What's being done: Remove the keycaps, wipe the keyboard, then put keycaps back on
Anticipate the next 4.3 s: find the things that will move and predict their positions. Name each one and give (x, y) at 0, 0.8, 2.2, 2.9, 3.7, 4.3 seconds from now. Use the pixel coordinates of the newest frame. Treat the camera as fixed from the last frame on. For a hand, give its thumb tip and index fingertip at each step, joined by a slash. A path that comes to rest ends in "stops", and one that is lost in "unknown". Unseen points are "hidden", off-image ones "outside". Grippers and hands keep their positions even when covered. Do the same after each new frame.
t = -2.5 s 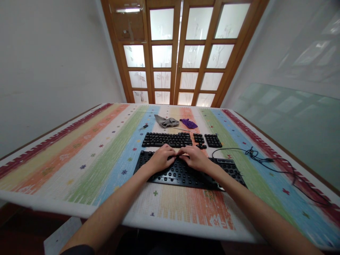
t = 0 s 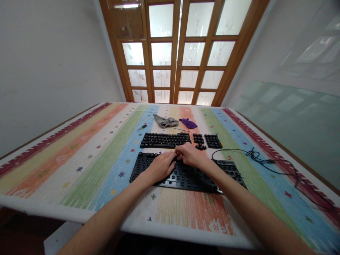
left hand: (175, 162)/(179, 158) (175, 162)/(180, 160) (181, 170)/(182, 159) stops
right hand: (180, 158)/(177, 157) (180, 158)/(176, 158) (182, 133)/(179, 134) stops

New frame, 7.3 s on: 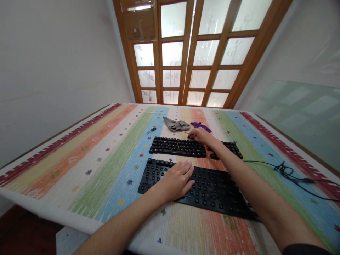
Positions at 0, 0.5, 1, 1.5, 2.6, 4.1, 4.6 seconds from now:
black keycap: (190, 137) (190, 137) (190, 137) (191, 136) (190, 137) (202, 167) (202, 168)
left hand: (195, 183)/(195, 169) (195, 183)/(195, 169) (195, 183)/(195, 169) (195, 183)/(194, 169) (194, 183)/(195, 169) (193, 182)/(202, 170) (195, 182)/(204, 172)
right hand: (192, 137)/(187, 138) (194, 137)/(187, 138) (193, 138)/(187, 138) (193, 138)/(188, 138) (191, 137)/(188, 137) (202, 170)/(196, 167) (203, 171)/(196, 167)

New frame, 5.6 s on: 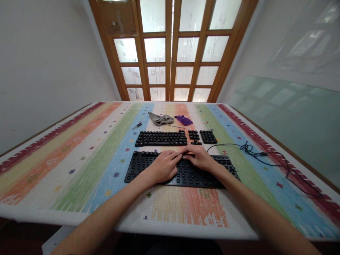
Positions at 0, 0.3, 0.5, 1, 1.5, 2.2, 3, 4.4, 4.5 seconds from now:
left hand: (176, 166)/(184, 157) (176, 166)/(184, 157) (177, 166)/(184, 157) (177, 167)/(182, 160) (179, 166)/(188, 157) (180, 165)/(187, 159) (188, 172)/(190, 159) stops
right hand: (184, 156)/(181, 156) (185, 156)/(183, 156) (185, 157)/(183, 155) (184, 157)/(183, 154) (185, 156)/(182, 154) (186, 157)/(183, 155) (182, 131)/(181, 132) (180, 130)/(176, 131) (180, 130)/(176, 131)

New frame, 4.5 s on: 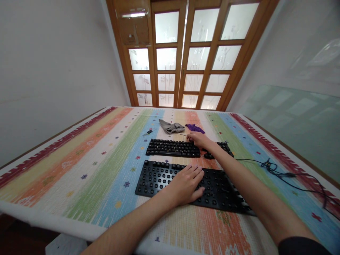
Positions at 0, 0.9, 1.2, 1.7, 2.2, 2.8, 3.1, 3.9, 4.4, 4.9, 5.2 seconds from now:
black keycap: (188, 139) (208, 162) (206, 167) (206, 168) stops
left hand: (206, 189)/(205, 174) (204, 189)/(204, 176) (203, 188)/(205, 174) (205, 189)/(207, 173) (205, 189)/(206, 173) (205, 189)/(209, 174) (205, 189)/(209, 172) (206, 186)/(210, 174) (204, 172)/(207, 170) stops
right hand: (192, 140)/(187, 140) (208, 163)/(200, 159) (206, 168)/(197, 164) (206, 169)/(199, 169) (206, 172)/(199, 169) (207, 171)/(200, 163) (207, 170)/(200, 163) (208, 171)/(204, 171) (209, 172)/(204, 168) (210, 174)/(206, 173) (211, 173)/(206, 169)

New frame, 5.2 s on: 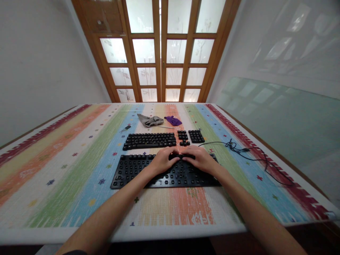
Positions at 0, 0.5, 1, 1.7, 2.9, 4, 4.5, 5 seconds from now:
black keycap: (178, 155) (178, 155) (179, 155) (178, 156) (181, 156) (167, 156) stops
left hand: (178, 159)/(179, 155) (178, 158)/(179, 158) (176, 159)/(179, 159) (175, 159)/(178, 160) (177, 161)/(183, 159) (161, 175)/(159, 158) (158, 169)/(158, 160) (132, 133)/(134, 131)
right hand: (183, 158)/(179, 155) (181, 158)/(176, 156) (183, 157)/(176, 155) (183, 157)/(177, 157) (183, 157)/(179, 154) (173, 171)/(167, 159) (170, 173)/(166, 159) (170, 170)/(166, 159)

